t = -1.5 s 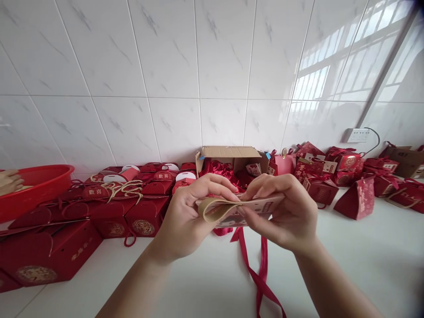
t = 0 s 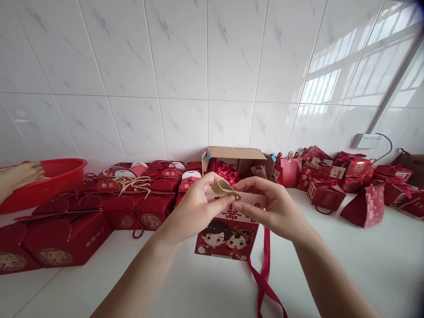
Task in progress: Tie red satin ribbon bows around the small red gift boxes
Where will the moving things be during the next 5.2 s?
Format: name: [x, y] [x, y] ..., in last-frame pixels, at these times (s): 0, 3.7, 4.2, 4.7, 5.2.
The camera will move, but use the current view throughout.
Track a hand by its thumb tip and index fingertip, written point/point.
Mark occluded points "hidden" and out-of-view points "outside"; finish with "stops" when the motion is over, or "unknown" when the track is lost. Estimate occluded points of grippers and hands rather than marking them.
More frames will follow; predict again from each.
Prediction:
small red gift box with gold emblem: hidden [213, 277] [213, 277] [213, 277] [233, 302]
right hand: [237, 205]/[234, 194] outside unknown

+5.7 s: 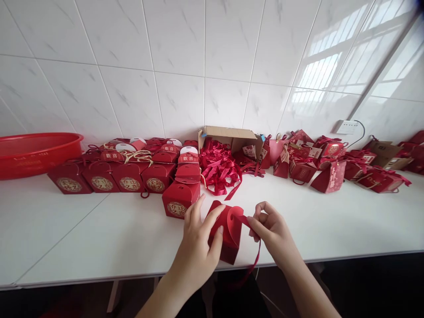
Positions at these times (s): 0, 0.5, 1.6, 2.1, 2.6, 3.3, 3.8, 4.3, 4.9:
small red gift box with gold emblem: [225, 233] [228, 236] [219, 239] [222, 237] [228, 243] [229, 238] stops
red satin ribbon: [256, 256] [252, 255] [234, 236] [247, 223] [246, 255] [240, 225] [233, 219] [229, 216] [235, 217]
left hand: [217, 227]/[224, 206] [221, 217]/[228, 215] [218, 193]/[222, 188] [207, 215]/[205, 208] [207, 220]/[204, 215] [183, 228]/[179, 238] [203, 245]/[208, 238] [170, 207]/[175, 199] [188, 174]/[187, 168]
right hand: [247, 213]/[258, 219] [238, 214]/[248, 217] [234, 198]/[230, 204] [258, 180]/[257, 199] [214, 214]/[221, 229] [240, 211]/[236, 214] [254, 240]/[243, 245] [277, 208]/[273, 207] [283, 180]/[277, 180]

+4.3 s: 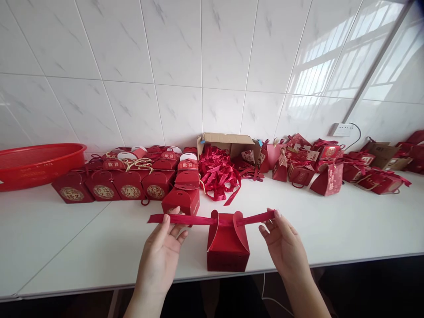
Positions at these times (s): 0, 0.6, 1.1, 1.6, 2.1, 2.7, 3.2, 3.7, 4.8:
red satin ribbon: [227, 222] [231, 221] [236, 224] [238, 224] [244, 216] [224, 192] [226, 227] [224, 226] [236, 218]
left hand: [169, 213]/[175, 205] [185, 181]/[185, 176] [221, 168]/[223, 161] [224, 164]/[231, 166] [244, 180]/[243, 181] [224, 169]/[234, 165] [175, 216]/[186, 206] [213, 224]/[207, 219] [229, 218]/[228, 207]
right hand: [274, 212]/[270, 211] [276, 184]/[271, 185] [256, 170]/[252, 182] [255, 174]/[247, 176] [248, 178]/[241, 185] [246, 187]/[229, 183] [287, 231]/[290, 243] [242, 222]/[243, 223] [252, 221]/[247, 222]

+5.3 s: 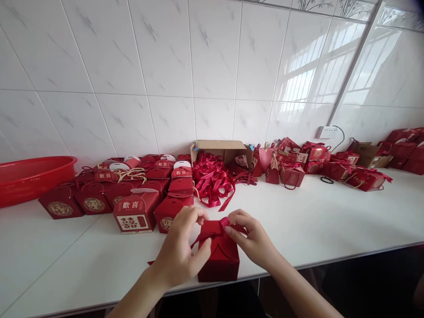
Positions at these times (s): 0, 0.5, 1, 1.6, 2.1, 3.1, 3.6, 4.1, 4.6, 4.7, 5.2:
small red gift box with gold emblem: [220, 254] [220, 254] [220, 254] [220, 254] [220, 254] [213, 263] [212, 263] [210, 265] stops
red satin ribbon: [220, 228] [210, 229] [223, 220] [216, 224] [216, 227] [217, 241] [214, 241] [209, 247] [207, 248] [207, 248] [210, 244]
left hand: [208, 231]/[209, 220] [202, 228]/[190, 241] [224, 211]/[224, 202] [213, 229]/[214, 231] [212, 228]/[216, 231] [211, 238]/[217, 240] [207, 239]/[213, 240] [201, 235]/[207, 237] [202, 242]/[201, 241] [206, 243]/[203, 244] [211, 238]/[205, 237]
right hand: [225, 226]/[224, 232] [219, 226]/[218, 230] [216, 226]/[217, 241] [217, 222]/[220, 218] [219, 228]/[215, 231] [227, 240]/[219, 230] [214, 231]/[219, 231] [227, 241]/[203, 246] [223, 241]/[203, 252] [223, 241]/[203, 252] [220, 245]/[209, 247]

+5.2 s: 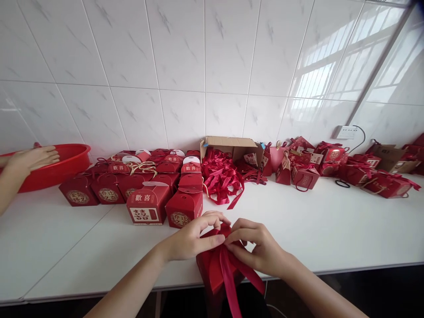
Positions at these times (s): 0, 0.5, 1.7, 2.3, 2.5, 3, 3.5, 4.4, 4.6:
small red gift box with gold emblem: [221, 263] [224, 263] [234, 267] [234, 271] [232, 272] [228, 271] [230, 272] [232, 261] [265, 228]
red satin ribbon: [223, 244] [226, 244] [234, 246] [234, 244] [232, 248] [227, 245] [223, 251] [226, 236] [267, 205]
left hand: [224, 237]/[218, 236] [219, 241]/[214, 239] [234, 240]/[218, 242] [237, 240]/[224, 243] [236, 247]/[221, 244] [229, 243]/[218, 238] [223, 217]/[229, 229] [222, 216]/[225, 216] [209, 218]/[214, 211]
right hand: [233, 246]/[222, 246] [234, 237]/[229, 234] [248, 229]/[244, 230] [245, 225]/[240, 226] [247, 226]/[244, 228] [249, 229]/[245, 230] [229, 241]/[228, 243] [240, 231]/[243, 239] [272, 202]/[275, 207]

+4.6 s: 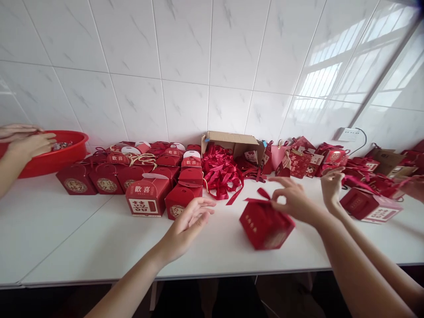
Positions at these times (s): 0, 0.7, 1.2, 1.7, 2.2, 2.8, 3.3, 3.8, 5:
small red gift box with gold emblem: [267, 224] [314, 197] stops
red satin ribbon: [268, 202] [311, 184] stops
small red gift box with gold emblem: [182, 202] [187, 205] [216, 236] [222, 241] [220, 241] [216, 243] [218, 240] [218, 240] [218, 244]
red satin ribbon: hidden [233, 202] [262, 183] [243, 208] [236, 207] [240, 223] [243, 202] [289, 194] [228, 232]
left hand: [209, 212]/[214, 205] [192, 207]/[186, 197] [207, 249]/[212, 227] [219, 233]/[226, 220] [222, 218]/[226, 222] [219, 196]/[217, 205] [210, 222]/[207, 223] [212, 226]/[205, 222] [200, 220]/[196, 215]
right hand: [272, 199]/[275, 205] [237, 201]/[231, 203] [289, 183]/[286, 184] [253, 214]/[251, 224] [242, 214]/[245, 228] [224, 204]/[219, 204] [253, 184]/[253, 184] [393, 128]/[415, 118] [205, 218]/[217, 202]

